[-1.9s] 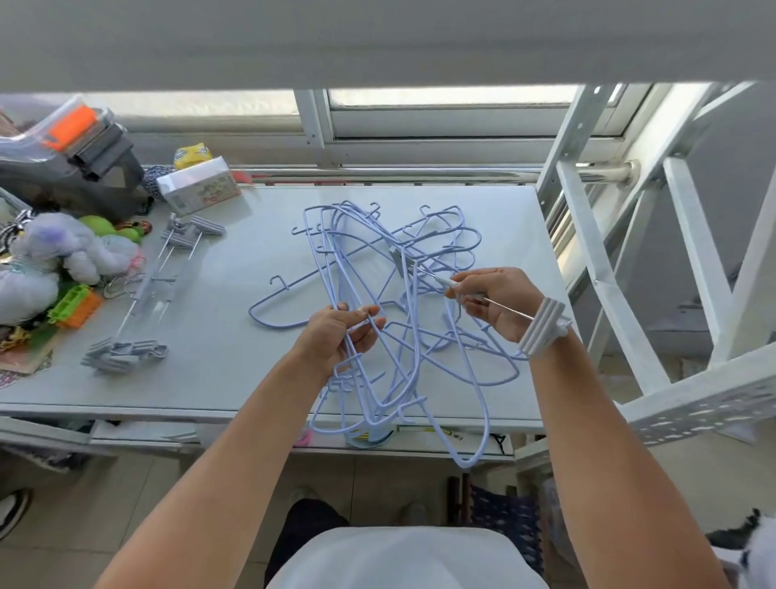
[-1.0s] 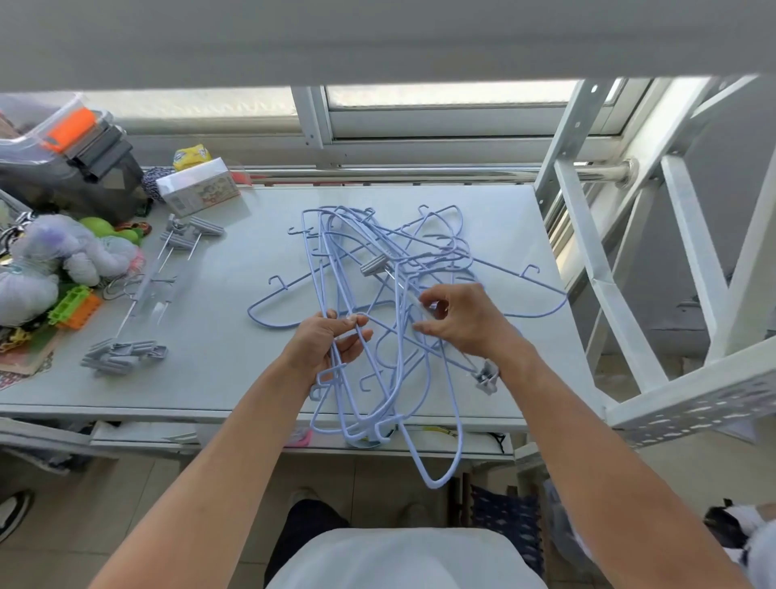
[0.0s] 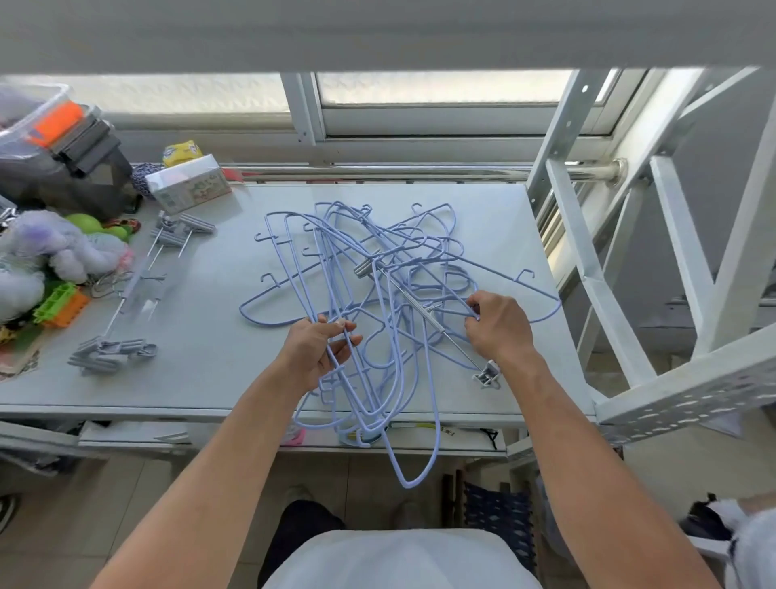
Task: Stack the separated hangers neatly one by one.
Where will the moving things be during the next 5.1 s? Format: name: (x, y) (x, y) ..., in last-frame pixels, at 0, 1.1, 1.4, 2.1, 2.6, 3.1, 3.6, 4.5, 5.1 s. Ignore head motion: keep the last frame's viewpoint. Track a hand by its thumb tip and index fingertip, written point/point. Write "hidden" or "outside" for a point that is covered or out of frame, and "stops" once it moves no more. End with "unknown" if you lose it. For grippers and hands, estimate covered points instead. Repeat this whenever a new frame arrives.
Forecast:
bunch of blue plastic hangers: (354, 325) (355, 325) (351, 327) (342, 328) (341, 327) (339, 337) (334, 312) (278, 289) (268, 284)
grey metal clip hanger: (424, 316) (406, 322) (401, 331) (474, 344) (487, 279) stops
blue plastic hanger: hidden hidden hidden hidden hidden hidden hidden (357, 312) (362, 295)
left hand: (339, 326)/(326, 322) (338, 325)/(327, 320) (328, 326)/(321, 317) (315, 321)/(310, 313) (315, 329)/(317, 322) (305, 353)/(311, 324) (291, 299)/(301, 282) (242, 265)/(249, 242) (230, 262)/(243, 240)
right hand: (471, 317)/(468, 304) (421, 313)/(444, 325) (409, 346)/(432, 361) (484, 355)/(483, 364) (484, 288)/(484, 304) (432, 310)/(431, 284) (402, 307)/(407, 293) (414, 294)/(418, 310) (387, 288)/(393, 294)

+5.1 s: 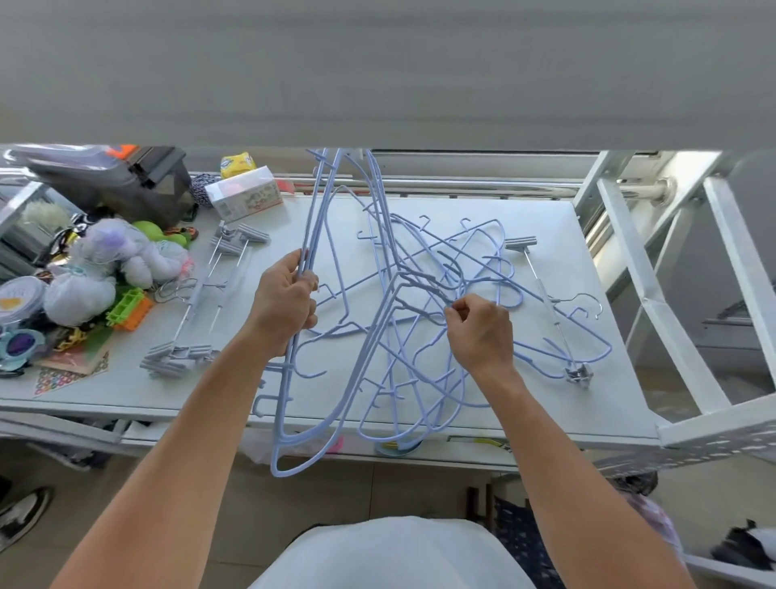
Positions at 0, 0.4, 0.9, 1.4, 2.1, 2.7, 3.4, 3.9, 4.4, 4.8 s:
bunch of blue plastic hangers: (342, 298) (311, 292) (313, 311) (341, 340) (340, 348) (336, 363) (333, 343) (341, 342) (345, 341) (345, 348)
blue plastic hanger: (424, 310) (460, 282) (464, 271) (351, 286) (385, 329) (309, 268) (324, 340) hidden hidden hidden
left hand: (308, 276)/(320, 255) (278, 277)/(284, 258) (279, 304)/(287, 285) (280, 306)/(321, 326) (289, 309)/(319, 325) (290, 316)/(321, 327) (297, 314)/(323, 338) (306, 339)/(314, 332) (313, 344)/(303, 325) (318, 348)/(316, 345)
right hand: (451, 304)/(455, 310) (487, 306)/(488, 317) (482, 270)/(480, 272) (376, 332)/(373, 331) (327, 322)/(349, 288) (221, 313)/(228, 322) (292, 395)/(278, 391) (415, 337)/(411, 302) (414, 318)/(413, 317) (422, 323)/(411, 324)

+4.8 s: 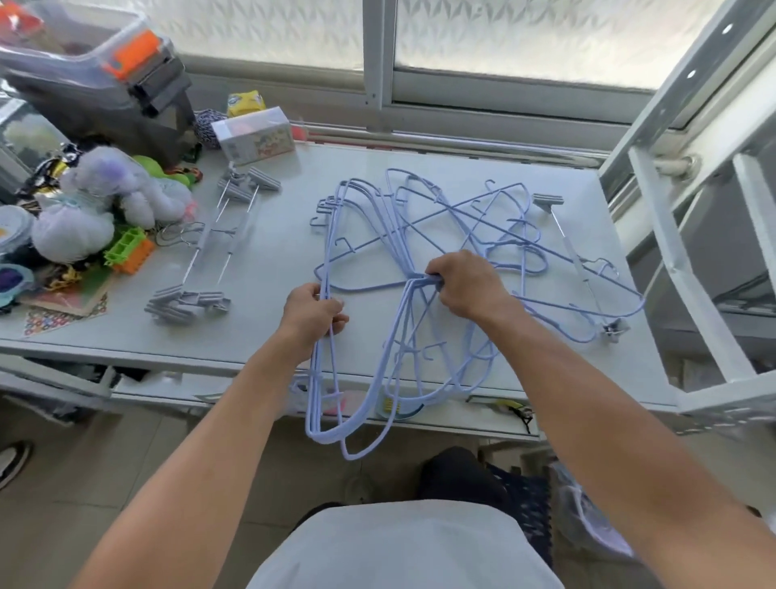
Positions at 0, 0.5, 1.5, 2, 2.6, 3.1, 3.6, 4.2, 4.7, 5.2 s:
bunch of blue plastic hangers: (366, 304) (376, 288) (378, 286) (370, 295) (373, 296) (374, 295) (374, 294) (377, 297) (374, 293) (410, 272)
grey metal clip hanger: (578, 262) (578, 262) (249, 216) (180, 227) stops
blue plastic hanger: (552, 267) (552, 267) (552, 267) (540, 275) (567, 194) (518, 133) (520, 151) (389, 302) hidden hidden
left hand: (338, 302)/(336, 298) (343, 276)/(349, 270) (340, 295)/(348, 281) (339, 286)/(345, 279) (344, 288)/(350, 284) (343, 268)/(349, 284) (341, 268)/(349, 283) (356, 297)/(351, 285) (342, 278)/(347, 285) (377, 282)/(370, 224)
right hand: (448, 282)/(436, 282) (519, 253)/(523, 235) (258, 224)/(248, 223) (479, 304)/(498, 299) (548, 227)/(543, 242) (506, 200)/(499, 186) (482, 230)/(478, 218) (441, 286)/(422, 264) (449, 285)/(444, 277) (470, 264)/(469, 261)

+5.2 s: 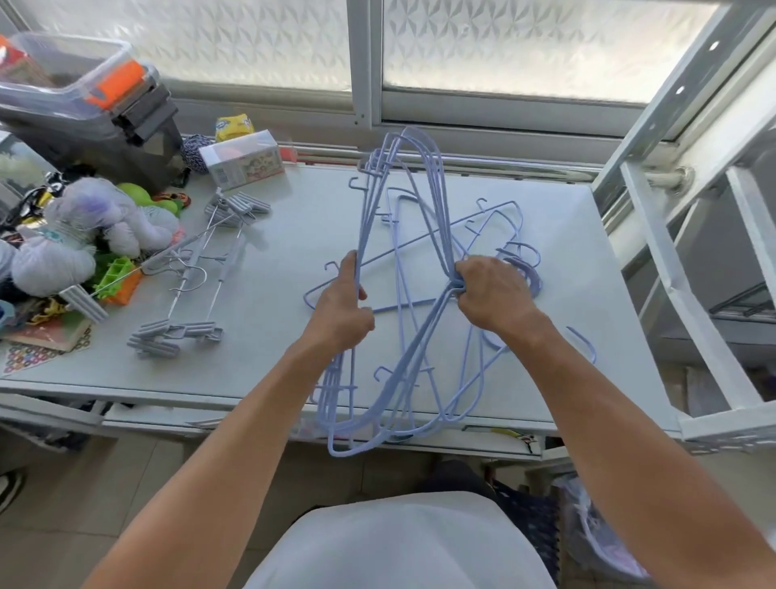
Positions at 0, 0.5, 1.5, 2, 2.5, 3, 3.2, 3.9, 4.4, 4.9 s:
bunch of blue plastic hangers: (400, 298) (449, 311) (433, 312) (427, 313) (421, 314) (443, 309) (470, 310) (499, 294) (436, 315) (439, 302)
blue plastic hanger: (467, 358) (467, 358) (467, 358) (467, 358) (467, 358) (467, 358) (467, 358) (458, 298) hidden hidden
left hand: (367, 309)/(358, 250) (418, 312)/(408, 296) (400, 307)/(398, 303) (388, 311)/(388, 308) (392, 311)/(385, 308) (427, 292)/(410, 291) (417, 269)/(432, 294) (414, 291)/(411, 303) (428, 291)/(394, 327) (401, 305)/(393, 308)
right hand: (462, 288)/(461, 284) (512, 288)/(508, 289) (492, 307)/(494, 290) (500, 307)/(496, 300) (491, 297)/(494, 295) (501, 310)/(513, 315) (524, 308)/(535, 317) (542, 296)/(554, 306) (486, 311)/(502, 311) (504, 302)/(509, 304)

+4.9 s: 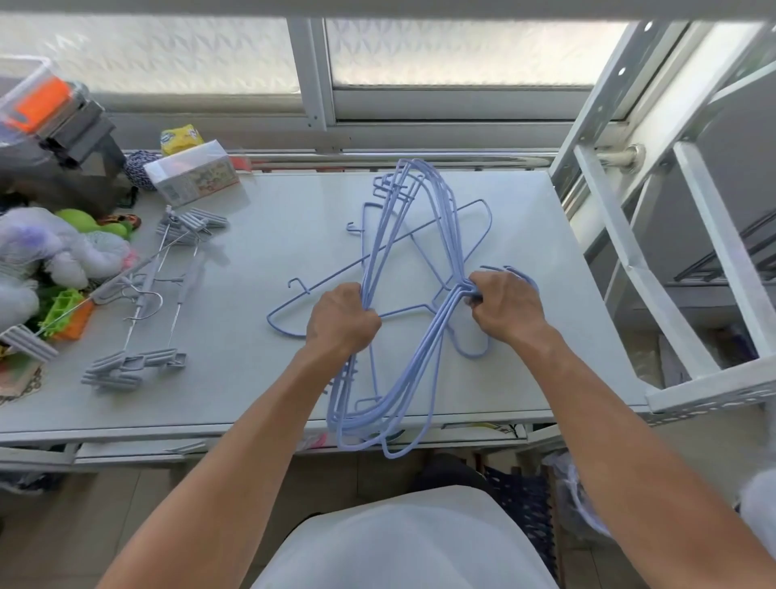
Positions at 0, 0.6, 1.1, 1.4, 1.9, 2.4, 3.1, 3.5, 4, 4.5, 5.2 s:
bunch of blue plastic hangers: (406, 304) (459, 277) (414, 287) (407, 310) (424, 316) (417, 299) (374, 276) (375, 291) (378, 301) stops
blue plastic hanger: (383, 274) (388, 283) (386, 287) (383, 290) (360, 252) (368, 269) (371, 276) hidden hidden hidden hidden
left hand: (368, 310)/(360, 315) (319, 312)/(307, 301) (323, 285)/(325, 303) (318, 309)/(320, 306) (300, 290)/(300, 292) (325, 286)/(315, 321) (337, 281)/(333, 277) (341, 305)/(333, 288) (336, 312)/(336, 303) (336, 321)/(338, 313) (340, 308)/(336, 314)
right hand: (471, 296)/(476, 298) (511, 294)/(510, 293) (467, 294)/(474, 291) (465, 300)/(473, 299) (479, 310)/(493, 303) (472, 298)/(482, 295) (434, 267)/(436, 264) (446, 276)/(440, 273) (448, 294)/(447, 288) (423, 278)/(425, 266) (420, 268)/(422, 264)

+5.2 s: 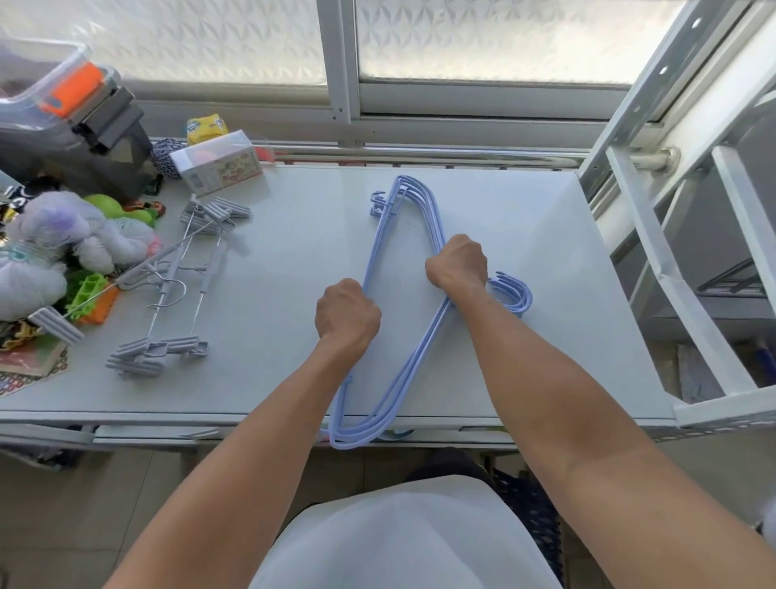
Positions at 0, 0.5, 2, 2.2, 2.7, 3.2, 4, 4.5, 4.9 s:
bunch of blue plastic hangers: (398, 301) (400, 305) (413, 296) stops
left hand: (361, 304)/(357, 310) (355, 337)/(349, 331) (365, 335)/(366, 328) (367, 335)/(370, 329) (364, 336)/(368, 331) (365, 330)/(367, 325) (367, 328)/(371, 322) (368, 330)/(370, 321) (366, 334)/(370, 328)
right hand: (443, 267)/(445, 263) (365, 419)/(380, 386) (477, 307)/(459, 282) (503, 301)/(493, 290) (502, 293)/(492, 291) (501, 290)/(489, 287) (501, 290)/(488, 277) (503, 290)/(491, 279) (513, 296)/(499, 285)

